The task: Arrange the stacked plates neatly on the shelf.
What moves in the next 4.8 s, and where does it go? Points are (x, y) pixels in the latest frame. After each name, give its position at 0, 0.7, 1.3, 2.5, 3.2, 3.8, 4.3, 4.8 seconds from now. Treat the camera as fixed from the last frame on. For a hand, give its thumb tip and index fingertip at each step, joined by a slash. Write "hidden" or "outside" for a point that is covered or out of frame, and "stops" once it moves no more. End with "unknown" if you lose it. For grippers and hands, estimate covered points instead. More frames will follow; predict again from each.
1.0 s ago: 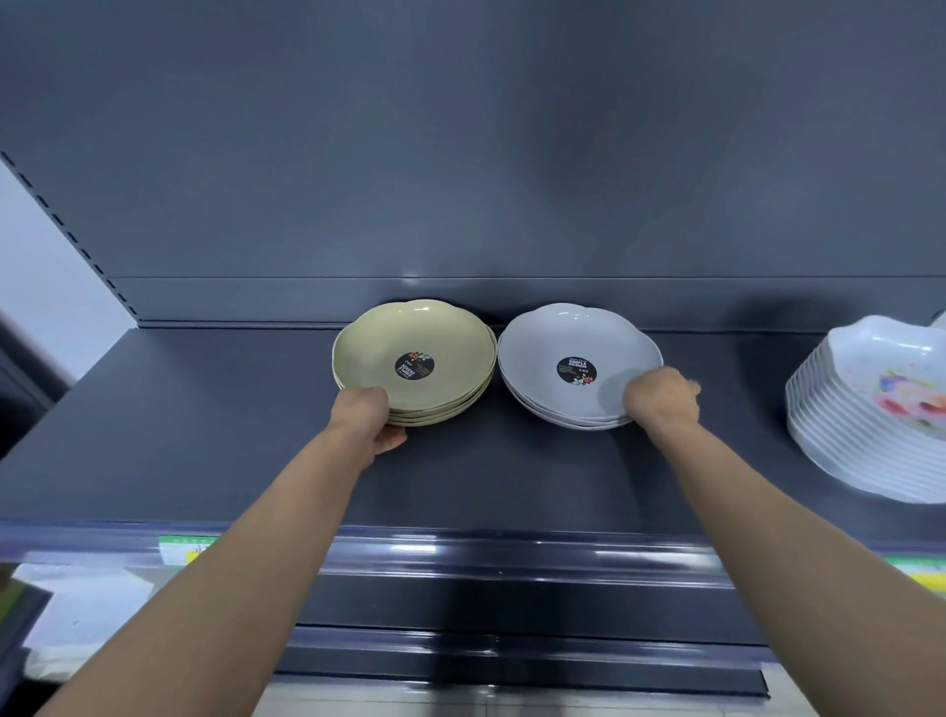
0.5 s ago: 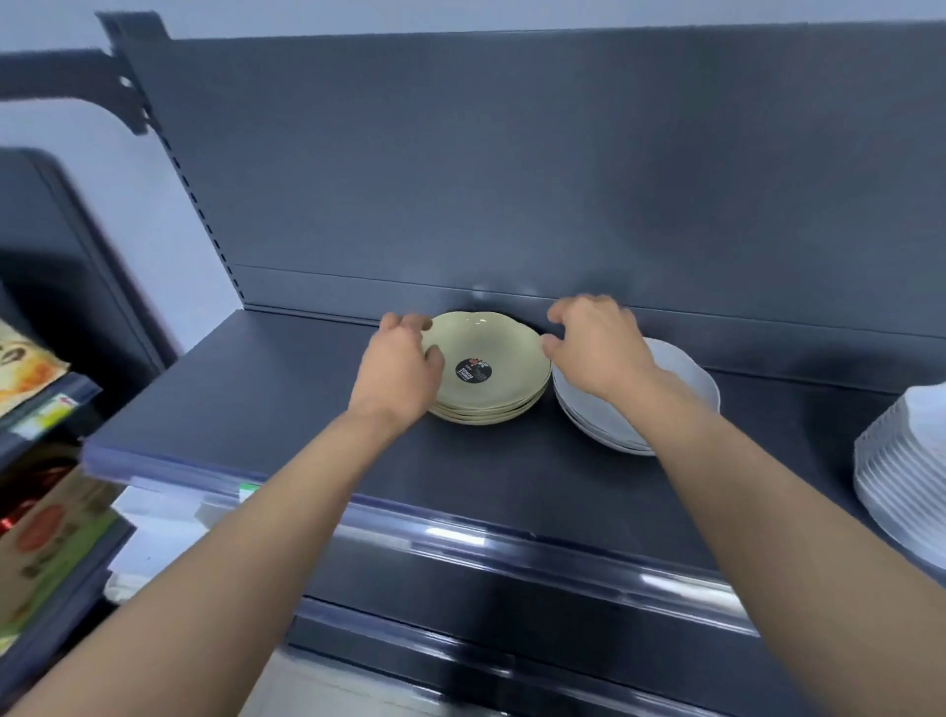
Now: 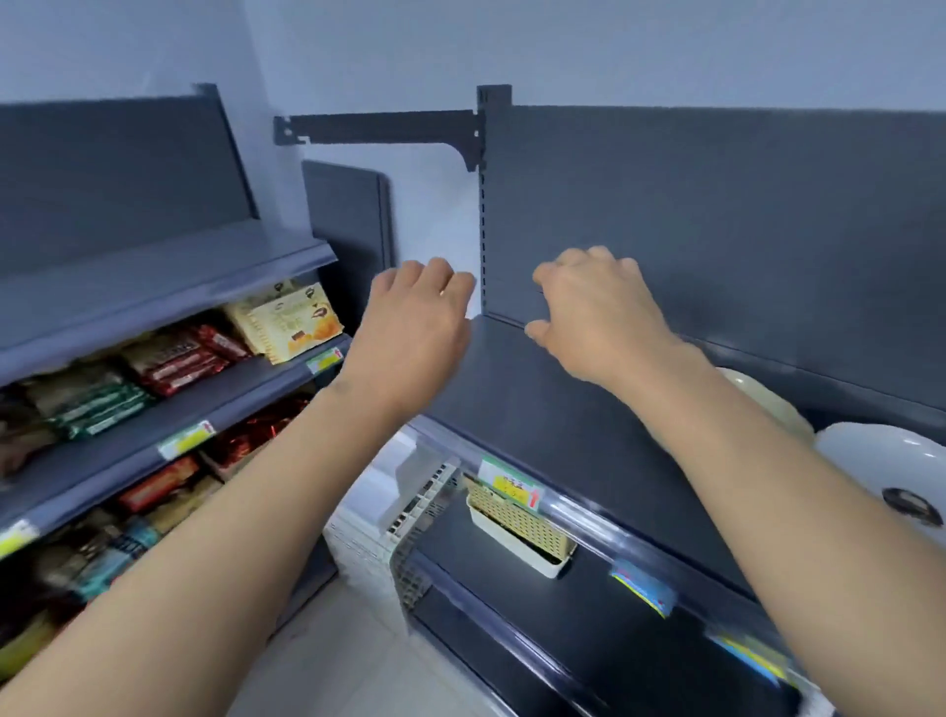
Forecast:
stack of orange plates: hidden outside outside outside outside (258, 311) (428, 332) (521, 347)
left hand: (447, 322)/(444, 310) outside outside outside outside (186, 304)/(188, 320) (368, 313)/(388, 313) (466, 328)/(479, 333)
right hand: (526, 307)/(540, 287) outside outside outside outside (310, 324)/(337, 317) (467, 366)/(501, 363) (556, 379)/(591, 368)

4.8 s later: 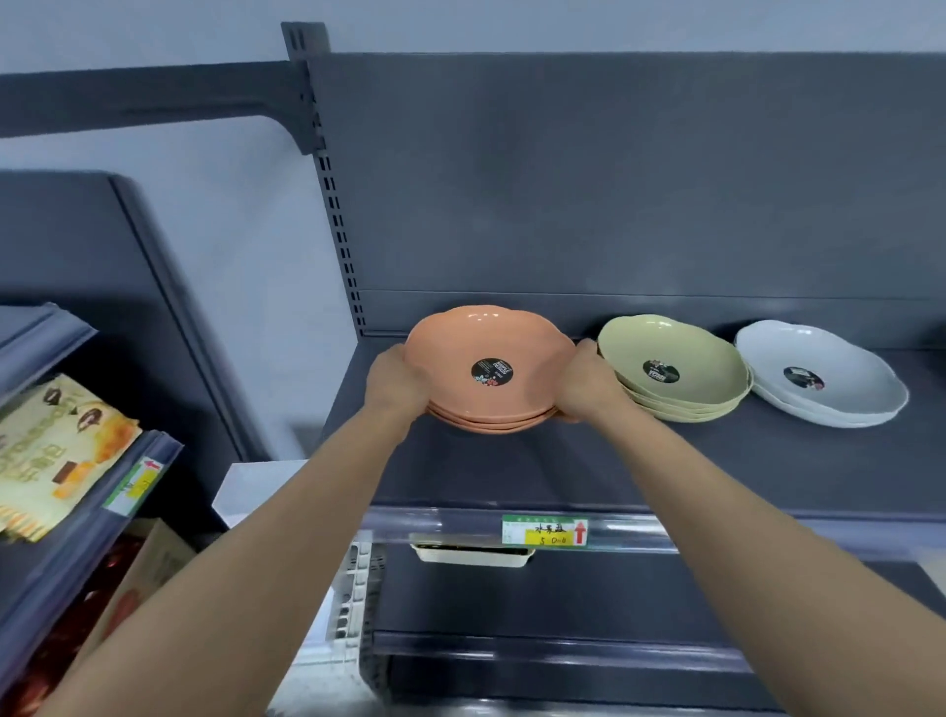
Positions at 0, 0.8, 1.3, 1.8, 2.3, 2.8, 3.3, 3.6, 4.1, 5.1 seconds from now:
left hand: (420, 371)/(432, 370) (435, 369)/(443, 363) (414, 365)/(421, 366) (418, 370)/(427, 376) (410, 368)/(420, 372) (423, 366)/(434, 371) (422, 364)/(428, 383) (443, 338)/(435, 338) (613, 368)/(615, 374) (727, 371)/(717, 374)
right hand: (554, 391)/(576, 363) (546, 390)/(551, 379) (562, 355)/(560, 369) (561, 381)/(561, 376) (567, 381)/(575, 367) (558, 389)/(573, 373) (566, 373)/(566, 372) (587, 359)/(590, 367) (758, 380)/(755, 378) (848, 373)/(857, 375)

